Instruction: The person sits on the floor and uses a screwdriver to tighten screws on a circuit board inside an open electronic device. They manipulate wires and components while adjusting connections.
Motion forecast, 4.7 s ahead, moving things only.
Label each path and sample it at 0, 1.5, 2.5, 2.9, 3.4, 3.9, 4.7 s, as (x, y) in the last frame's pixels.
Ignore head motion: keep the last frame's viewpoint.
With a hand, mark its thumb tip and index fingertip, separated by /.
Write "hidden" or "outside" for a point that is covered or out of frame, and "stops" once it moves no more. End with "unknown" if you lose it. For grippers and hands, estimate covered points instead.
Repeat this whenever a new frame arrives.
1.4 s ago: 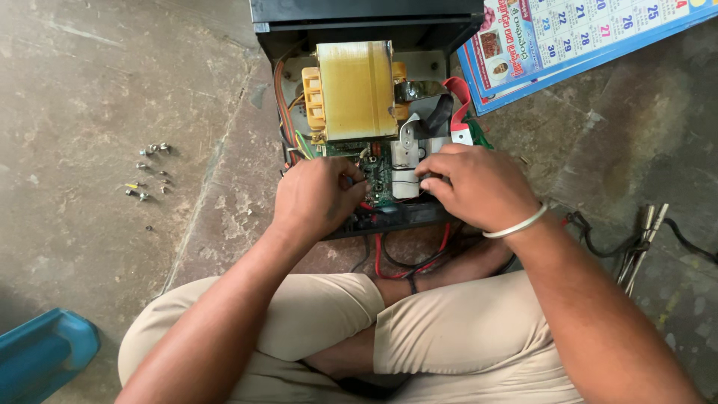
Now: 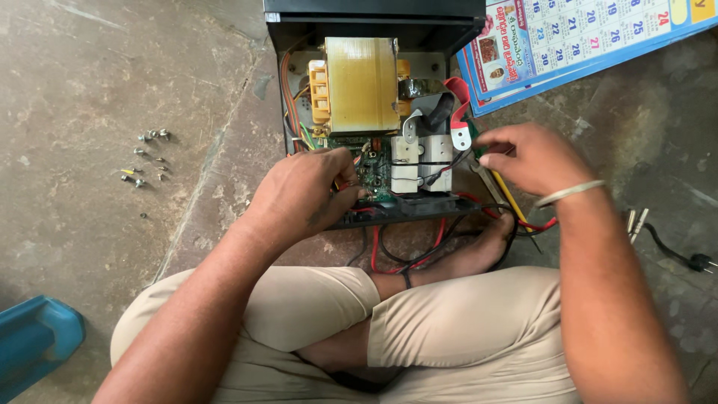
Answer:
green circuit board with heat sinks: (389, 167) (389, 167) (410, 157) (427, 156) stops
thin red and black wire: (447, 167) (455, 218) stops
left hand: (353, 193)/(344, 182) (380, 256)/(386, 247) (368, 267)/(372, 258) (368, 265)/(372, 257) (374, 246)/(386, 229) (378, 247)/(390, 228) (387, 278)/(395, 237)
right hand: (483, 162)/(489, 140) (456, 178)/(470, 173) (458, 158)/(478, 146) (476, 155)/(495, 138) (477, 161)/(497, 149) (476, 154)/(498, 147) (482, 167)/(494, 151)

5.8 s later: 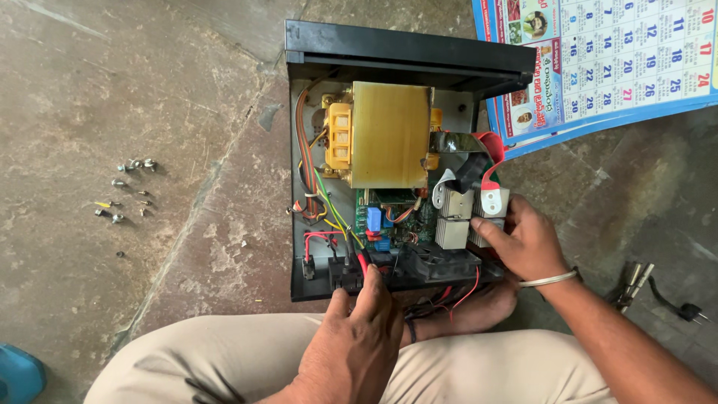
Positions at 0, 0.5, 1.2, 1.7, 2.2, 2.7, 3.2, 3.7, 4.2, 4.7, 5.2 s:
green circuit board with heat sinks: (427, 220) (424, 218) (436, 217) (439, 215) (440, 215) (442, 220) stops
left hand: (386, 345)/(389, 299) (384, 345)/(387, 300) (383, 346)/(389, 298) (385, 343)/(389, 298) (394, 335)/(406, 284) (401, 324)/(408, 277) (400, 325)/(406, 277) (396, 322)/(392, 286) (395, 325)/(388, 290) stops
right hand: (478, 223)/(485, 201) (474, 235)/(489, 208) (487, 237)/(499, 210) (492, 240)/(504, 209) (490, 237)/(504, 209) (491, 233)/(509, 211) (501, 230)/(513, 209) (497, 232)/(508, 209) (498, 235)/(510, 216) (500, 242)/(514, 217) (496, 246)/(509, 217)

